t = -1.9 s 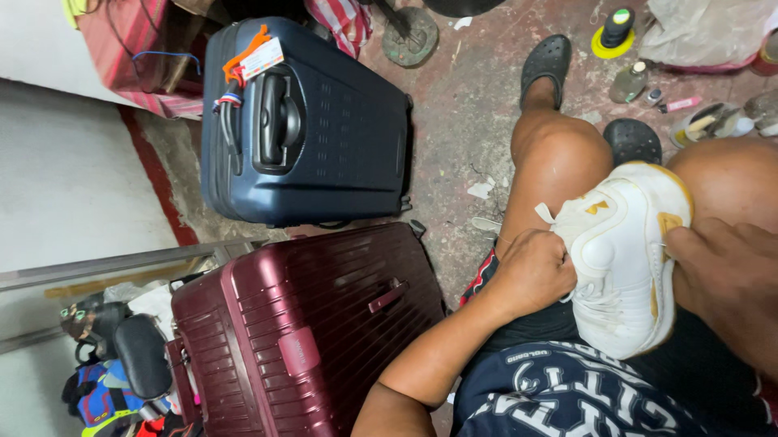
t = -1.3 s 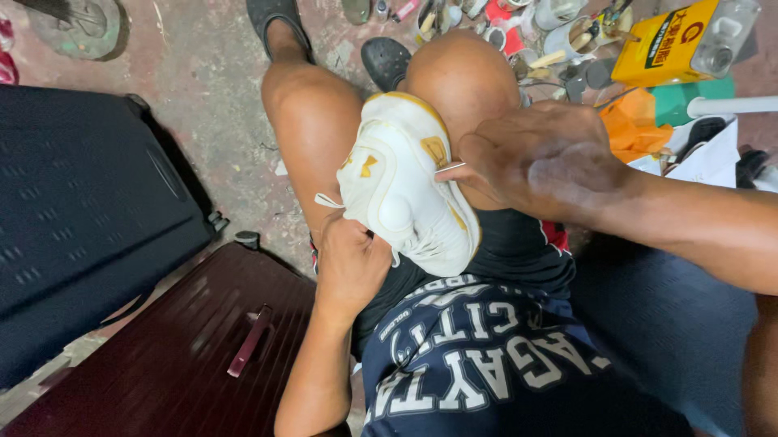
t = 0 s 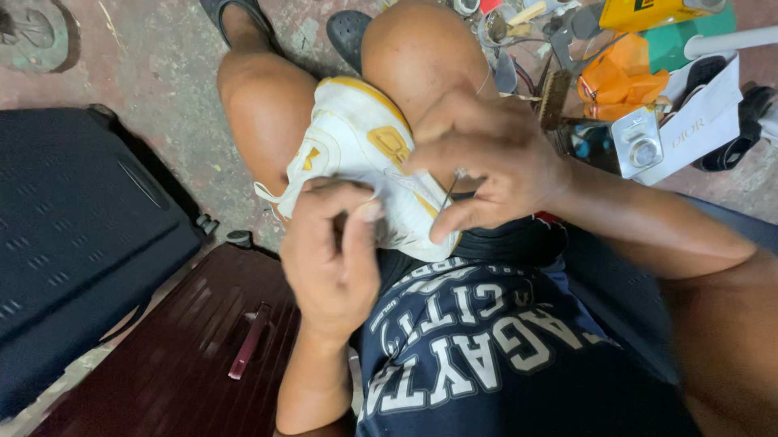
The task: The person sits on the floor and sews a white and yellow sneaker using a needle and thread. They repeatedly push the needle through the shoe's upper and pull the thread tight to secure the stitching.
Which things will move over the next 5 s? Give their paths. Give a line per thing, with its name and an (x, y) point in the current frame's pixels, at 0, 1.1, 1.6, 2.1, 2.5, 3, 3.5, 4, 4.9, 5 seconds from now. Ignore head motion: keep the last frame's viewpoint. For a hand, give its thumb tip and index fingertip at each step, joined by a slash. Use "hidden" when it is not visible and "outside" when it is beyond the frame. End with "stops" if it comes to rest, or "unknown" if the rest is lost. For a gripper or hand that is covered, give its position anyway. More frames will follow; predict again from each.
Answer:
white and yellow sneaker: (365, 158) (365, 158) (365, 158) (342, 175) (329, 175) (340, 175) (339, 176) (327, 172) (361, 178) (353, 177)
sewing awl needle with handle: (455, 185) hidden (475, 186) (419, 173) (407, 164) (428, 151) (429, 162) (377, 206) (695, 27) (621, 69)
white sewing thread: (484, 83) (490, 97) (433, 101) (450, 96) (450, 83) (410, 144) (403, 169) (441, 146) (488, 119) (474, 125)
left hand: (368, 201)/(364, 198) (447, 215)/(341, 131) (320, 250)/(242, 212) (294, 248)/(284, 284) (221, 235)/(212, 237) (309, 220)/(295, 244) (286, 225)/(298, 216) (338, 235)/(327, 256) (383, 204)/(381, 184) (377, 207)/(373, 185)
right hand: (436, 243)/(420, 164) (662, 14)/(653, 16) (470, 192)/(440, 146) (378, 209)/(380, 137) (380, 204)/(379, 113) (410, 198)/(405, 100) (401, 179)/(420, 181) (339, 194)/(364, 199) (691, 8)/(674, 33) (624, 58)/(606, 64)

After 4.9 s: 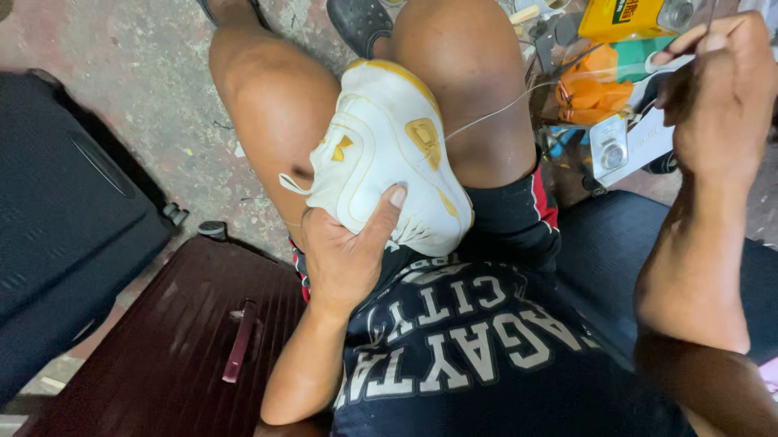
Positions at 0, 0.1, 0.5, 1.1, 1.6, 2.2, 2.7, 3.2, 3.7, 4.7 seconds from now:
white and yellow sneaker: (387, 160) (379, 159) (365, 157) (359, 151) (355, 156) (357, 161) (364, 156) stops
sewing awl needle with handle: (708, 36) (638, 71) (440, 169) (431, 157) (430, 148) (429, 135) (439, 135) (413, 145) (413, 142) (474, 108)
white sewing thread: (498, 112) (487, 117) (475, 118) (475, 118) (475, 118) (285, 227) (303, 237) (356, 191) (400, 153) (456, 98)
left hand: (397, 191)/(395, 170) (392, 194)/(387, 170) (375, 190)/(365, 161) (377, 187)/(362, 160) (379, 181)/(368, 162) (294, 233)/(245, 203) (246, 243)/(269, 253) (344, 198)/(351, 185) (357, 194)/(363, 175) (338, 220)/(349, 215)
right hand: (707, 18)/(687, 41) (642, 61)/(624, 65) (434, 168)/(410, 145) (456, 183)/(412, 145) (409, 168)/(402, 148) (427, 147)/(429, 136) (424, 152)/(424, 135) (422, 163)/(432, 136) (422, 159)/(422, 137) (477, 115)/(521, 96)

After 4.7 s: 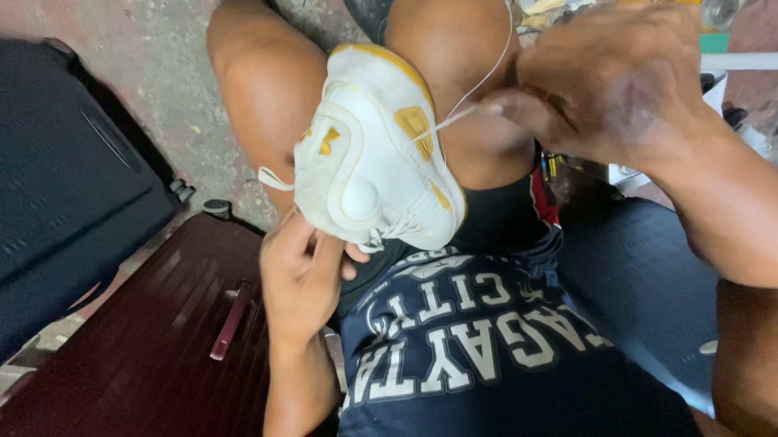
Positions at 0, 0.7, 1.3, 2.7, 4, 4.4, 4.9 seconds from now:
white and yellow sneaker: (377, 151) (386, 139) (386, 139) (386, 139) (355, 152) (367, 156) (365, 152)
sewing awl needle with handle: (486, 107) (463, 171) (499, 150) hidden (424, 137) (466, 105) (569, 42)
white sewing thread: (468, 95) (488, 80) (467, 162) (459, 61) (216, 209) (407, 100) (412, 117)
left hand: (342, 217)/(353, 212) (406, 157)/(400, 152) (383, 173)/(389, 108) (441, 200)/(369, 89) (185, 233)/(180, 230) (322, 195)/(306, 204) (302, 192)/(289, 188)
right hand: (490, 114)/(537, 96) (458, 218)/(470, 157) (499, 163)/(507, 147) (572, 108)/(575, 91) (390, 188)/(394, 88) (446, 123)/(437, 64) (543, 56)/(555, 35)

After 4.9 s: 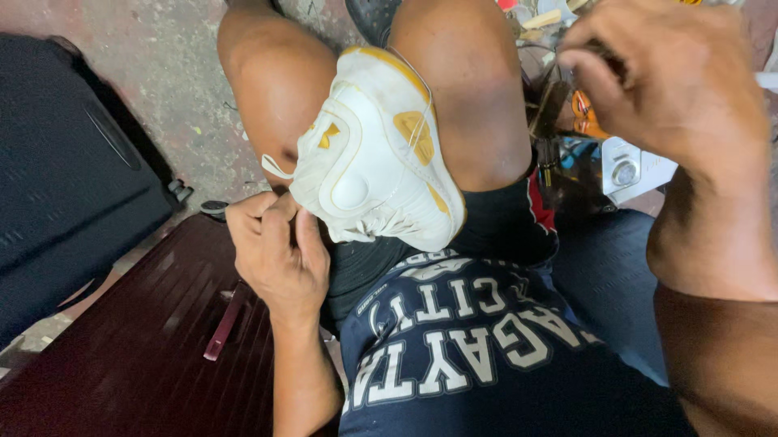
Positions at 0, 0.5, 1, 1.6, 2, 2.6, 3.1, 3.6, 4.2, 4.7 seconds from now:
white and yellow sneaker: (377, 152) (381, 146) (369, 153) (378, 161) (374, 145) (381, 139) (398, 129) (386, 141) (380, 157) (392, 148)
sewing awl needle with handle: (581, 51) (478, 133) (490, 138) (448, 153) (689, 81) (509, 166) (490, 155) (436, 134) (446, 130) (454, 127)
white sewing thread: (425, 119) (434, 123) (422, 100) (322, 242) (528, 88) (483, 59) (483, 59) (483, 59) (483, 59) (310, 242)
left hand: (310, 191)/(298, 186) (224, 221)/(258, 227) (319, 191)/(307, 203) (306, 205)/(296, 229) (306, 220)/(301, 195) (380, 181)/(370, 159) (405, 178)/(394, 155) (401, 174)/(400, 159) (377, 217)/(358, 194) (277, 265)/(290, 265)
right hand: (554, 64)/(567, 44) (454, 153)/(460, 138) (469, 130)/(478, 151) (400, 139)/(423, 153) (731, 28)/(700, 77) (481, 162)/(464, 140) (469, 157)/(449, 127) (471, 166)/(464, 149) (442, 154)/(449, 129) (458, 137)/(464, 116)

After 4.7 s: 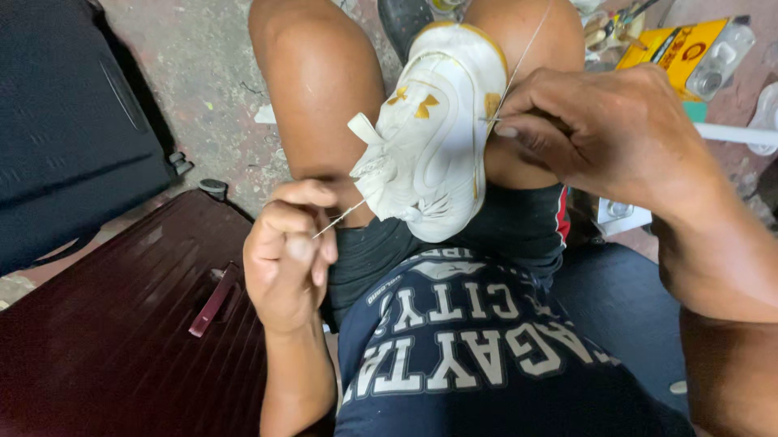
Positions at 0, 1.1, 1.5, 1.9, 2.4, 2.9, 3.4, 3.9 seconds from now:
white and yellow sneaker: (432, 136) (428, 140) (431, 137) (442, 133) stops
sewing awl needle with handle: (503, 119) (489, 139) (505, 133) (523, 127) (514, 131) stops
white sewing thread: (340, 218) (495, 61) (495, 61) (501, 71) (501, 75) (498, 59) (503, 53) (497, 99)
left hand: (308, 235)/(317, 239) (414, 193)/(424, 172) (415, 184)/(414, 183) (423, 181)/(430, 176) (423, 178)/(428, 175) (424, 177)/(430, 173) (421, 177)/(426, 174) (425, 181)/(430, 176)
right hand: (506, 129)/(515, 110) (493, 162)/(510, 136) (490, 155)/(512, 147) (490, 147)/(563, 135) (542, 149)/(535, 127) (505, 153)/(534, 130) (469, 162)/(537, 130) (528, 157)/(510, 143)

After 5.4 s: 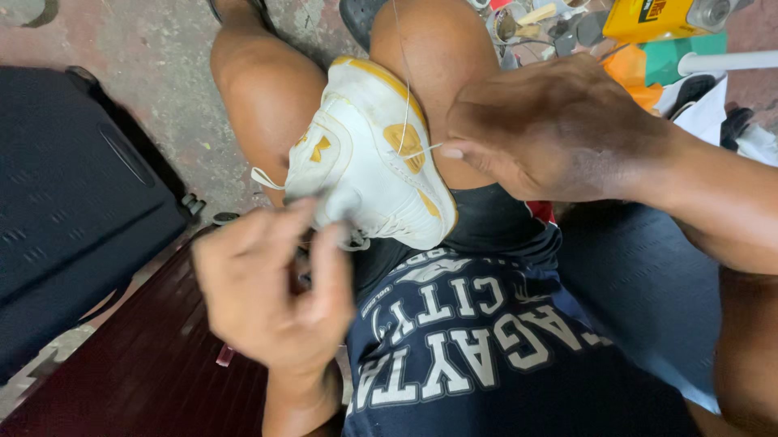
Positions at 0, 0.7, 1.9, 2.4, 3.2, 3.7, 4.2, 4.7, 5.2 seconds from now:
sewing awl needle with handle: (442, 146) (438, 149) (434, 152) (429, 167) (458, 178) (465, 168) (473, 158) (482, 146) (418, 140)
white sewing thread: (406, 115) (403, 121) (404, 109) (397, 103) (411, 196) (428, 94) (437, 79) (415, 89) (287, 210)
left hand: (328, 218)/(300, 196) (389, 165)/(377, 165) (398, 165)/(390, 132) (350, 156)/(350, 153) (427, 193)/(368, 104) (433, 203)/(328, 99) (432, 190)/(314, 79) (264, 227)/(203, 191) (261, 225)/(255, 264)
right hand: (454, 162)/(474, 143) (439, 166)/(452, 155) (431, 165)/(441, 153) (428, 183)/(439, 169) (428, 199)/(419, 174) outside (586, 94)/(542, 72) (497, 156)/(469, 94) (368, 180)/(376, 104)

